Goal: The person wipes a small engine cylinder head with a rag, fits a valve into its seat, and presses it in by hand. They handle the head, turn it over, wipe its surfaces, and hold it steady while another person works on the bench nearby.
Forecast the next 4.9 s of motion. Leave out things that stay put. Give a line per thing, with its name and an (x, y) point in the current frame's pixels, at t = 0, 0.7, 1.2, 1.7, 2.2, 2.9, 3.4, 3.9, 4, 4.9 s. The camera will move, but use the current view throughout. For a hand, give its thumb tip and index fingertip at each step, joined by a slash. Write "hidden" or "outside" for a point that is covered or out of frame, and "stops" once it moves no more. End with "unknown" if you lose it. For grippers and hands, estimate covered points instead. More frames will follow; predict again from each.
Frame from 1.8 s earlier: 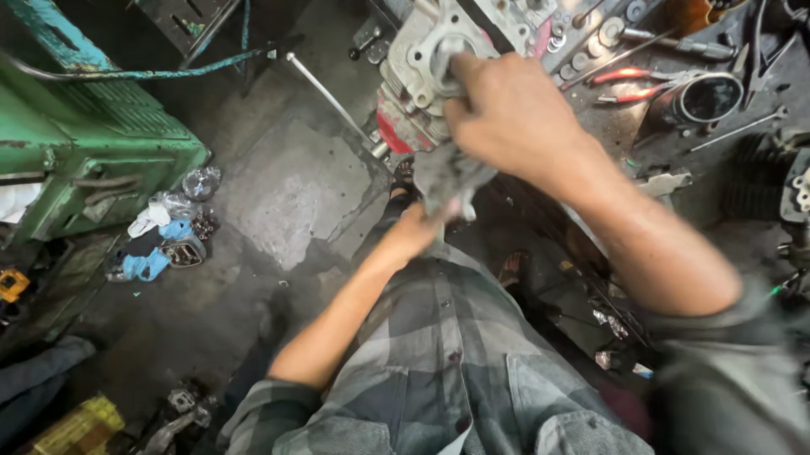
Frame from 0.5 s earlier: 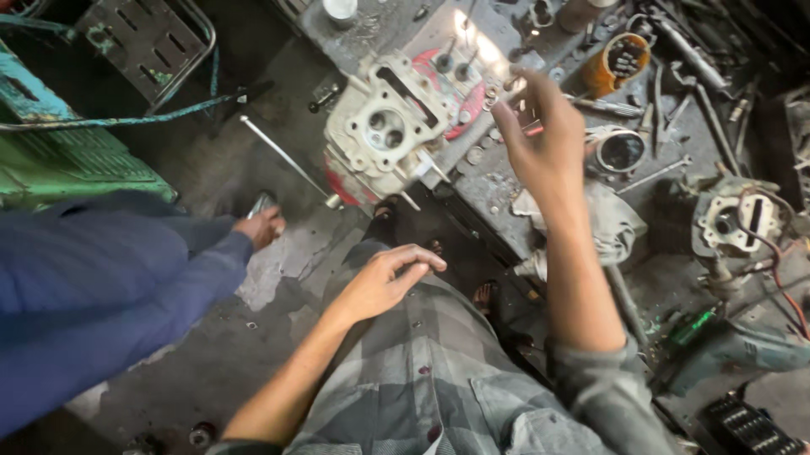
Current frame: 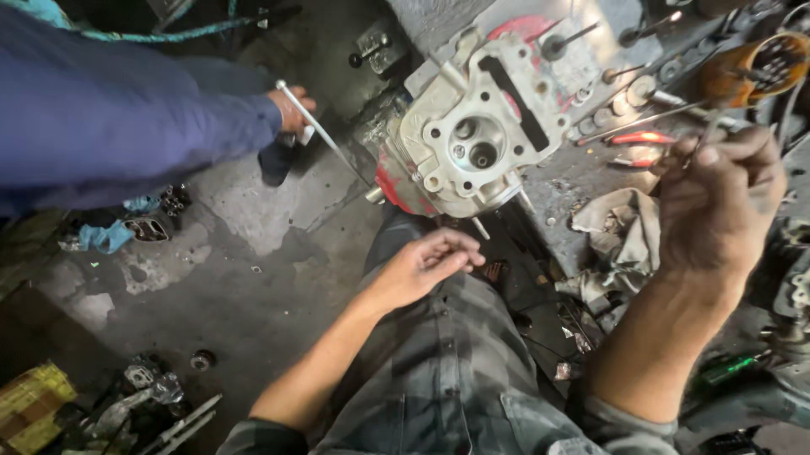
metal engine valve: (702, 142) (635, 203) (624, 96) (541, 126) hidden hidden hidden hidden hidden hidden
left hand: (465, 258)/(477, 244) (432, 215)/(458, 188) (459, 199)/(486, 184) (468, 204)/(484, 181) (457, 200)/(469, 182) (458, 193)/(472, 169) (458, 194)/(463, 174) (459, 191)/(477, 164) (460, 188)/(475, 165) (465, 188)/(483, 166)
right hand: (703, 149)/(721, 163) (649, 207)/(646, 194) (658, 111)/(638, 111) (574, 143)/(574, 132) (535, 173)/(489, 128) (543, 190)/(499, 146) (499, 194)/(495, 140) (502, 197)/(494, 139) (508, 181)/(495, 139) (504, 182)/(497, 141)

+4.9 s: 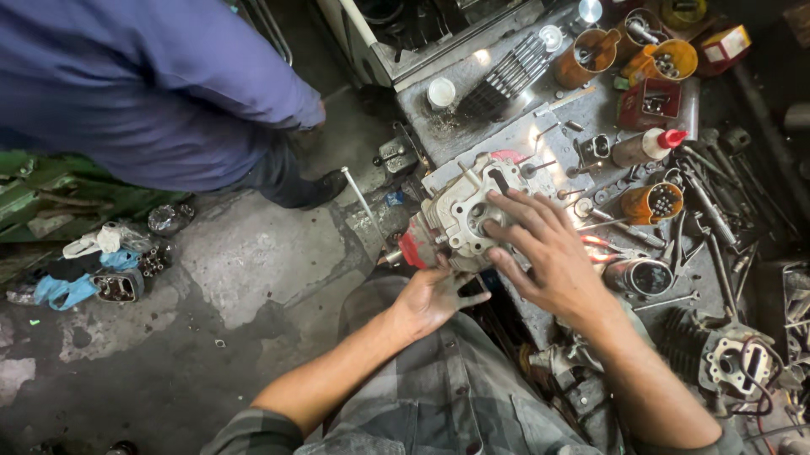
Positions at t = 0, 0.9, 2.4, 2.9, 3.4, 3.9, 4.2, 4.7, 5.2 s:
left hand: (452, 262)/(465, 248) (453, 265)/(464, 249) (451, 265)/(469, 246) (454, 268)/(463, 253) (455, 266)/(468, 248) (452, 264)/(465, 249) (455, 264)/(469, 246) (458, 274)/(475, 265) (443, 319)/(444, 306)
right hand: (489, 255)/(486, 227) (488, 251)/(489, 227) (492, 256)/(487, 225) (489, 254)/(485, 225) (491, 249)/(489, 221) (488, 247)/(490, 225) (484, 245)/(487, 221) (565, 215)/(566, 196) (529, 355)/(529, 346)

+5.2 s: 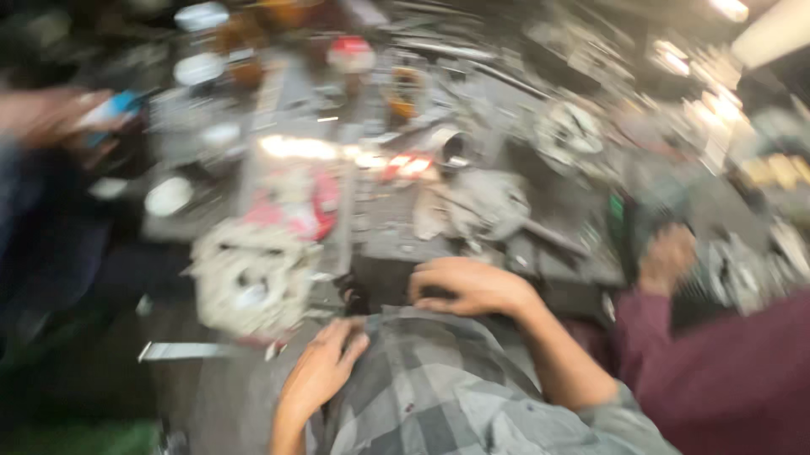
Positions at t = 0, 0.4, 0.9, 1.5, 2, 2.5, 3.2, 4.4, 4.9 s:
metal engine valve: hidden (429, 302) (420, 274) (383, 285) (427, 261) (322, 247) (303, 351) (241, 363) (254, 365)
stained off-white rag: hidden outside outside (800, 251) (779, 184) (476, 303) (348, 297) (240, 273) (282, 261)
left hand: (363, 343)/(360, 328) (411, 306)/(411, 298) (406, 278)/(409, 282) (370, 292)/(378, 296) (420, 269)/(424, 269) (346, 262)/(341, 255) (299, 377)/(295, 353) (228, 393)/(234, 365) (246, 400)/(253, 377)
right hand: (423, 310)/(421, 301) (446, 310)/(443, 298) (651, 205)/(665, 193) (774, 218)/(790, 237) outside (480, 334)/(467, 317) (384, 285)/(371, 267) (333, 243)/(316, 246) (333, 273)/(335, 254)

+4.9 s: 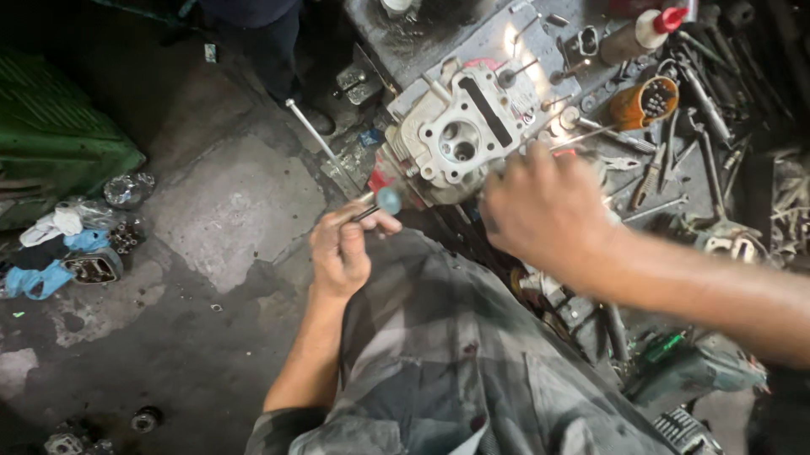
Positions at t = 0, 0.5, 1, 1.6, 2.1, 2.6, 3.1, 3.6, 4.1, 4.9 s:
metal engine valve: (376, 207) (372, 231) (390, 255) (299, 231) (357, 213) (365, 225) (391, 235) (394, 252) (480, 253) (521, 247)
stained off-white rag: (576, 157) (482, 163) (500, 146) (509, 190) (513, 259) (479, 191) (497, 263) (549, 349) (482, 335) (514, 329)
left hand: (351, 229)/(360, 215) (353, 244)/(373, 244) (367, 267)/(376, 262) (285, 246)/(304, 249) (331, 232)/(352, 225) (339, 246)/(361, 245) (360, 251)/(381, 239) (368, 271)/(388, 255) (460, 265)/(466, 258) (503, 267)/(491, 260)
right hand: (502, 197)/(517, 184) (509, 169)/(483, 145) (529, 145)/(477, 136) (536, 173)/(526, 150) (515, 211)/(492, 214) (497, 175)/(469, 156) (497, 191)/(509, 183) (502, 300)/(465, 286) (490, 316)/(494, 313) (512, 304)/(503, 271)

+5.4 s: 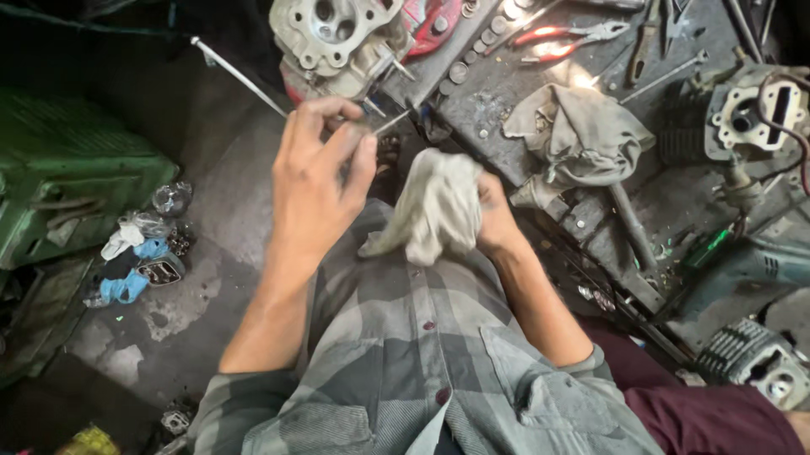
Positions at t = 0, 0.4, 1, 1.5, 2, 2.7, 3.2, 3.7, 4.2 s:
metal engine valve: (394, 120) hidden hidden hidden hidden hidden (452, 125) (465, 148) (449, 113)
stained off-white rag: (433, 206) (438, 159) (541, 161) (514, 150) (478, 133) (485, 138) (431, 121) (441, 119) (433, 116)
left hand: (373, 142)/(368, 135) (437, 188)/(423, 142) (414, 248)/(409, 228) (449, 211)/(456, 188) (444, 179)/(435, 167) (468, 222)/(488, 235) (465, 160)/(456, 161) (457, 195)/(468, 202) (460, 155)/(448, 153)
right hand: (443, 208)/(439, 186) (437, 172)/(437, 147) (676, 122)/(628, 87) (616, 172)/(598, 100) (477, 157)/(478, 138) (534, 141)/(496, 136) (450, 165)/(457, 140) (471, 144)/(485, 135) (483, 139)/(459, 142)

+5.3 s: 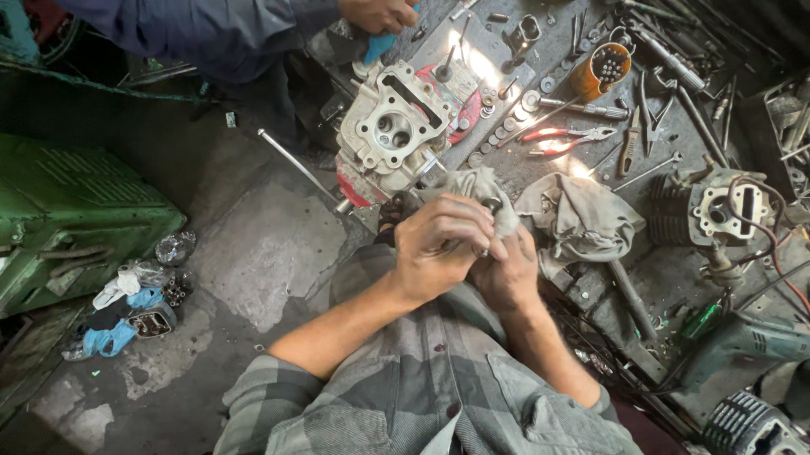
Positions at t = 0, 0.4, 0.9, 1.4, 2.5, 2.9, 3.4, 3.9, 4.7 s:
metal engine valve: (490, 212) hidden hidden hidden (458, 230) (436, 205) (478, 214) hidden hidden
stained off-white rag: (475, 193) (452, 201) (479, 210) (448, 245) (467, 222) (527, 187) (531, 207) (544, 228) (698, 204)
left hand: (493, 233)/(484, 237) (483, 243)/(491, 246) (468, 249)/(472, 256) (425, 257)/(442, 235) (433, 250)/(427, 228) (427, 228)/(416, 201) (454, 238)/(445, 210) (488, 272)/(483, 244) (385, 262)/(379, 250)
right hand: (507, 223)/(485, 221) (504, 224)/(482, 223) (497, 217)/(479, 197) (449, 255)/(435, 242) (448, 249)/(447, 227) (521, 183)/(517, 166) (553, 204)/(540, 199) (557, 214)/(546, 190) (672, 195)/(717, 190)

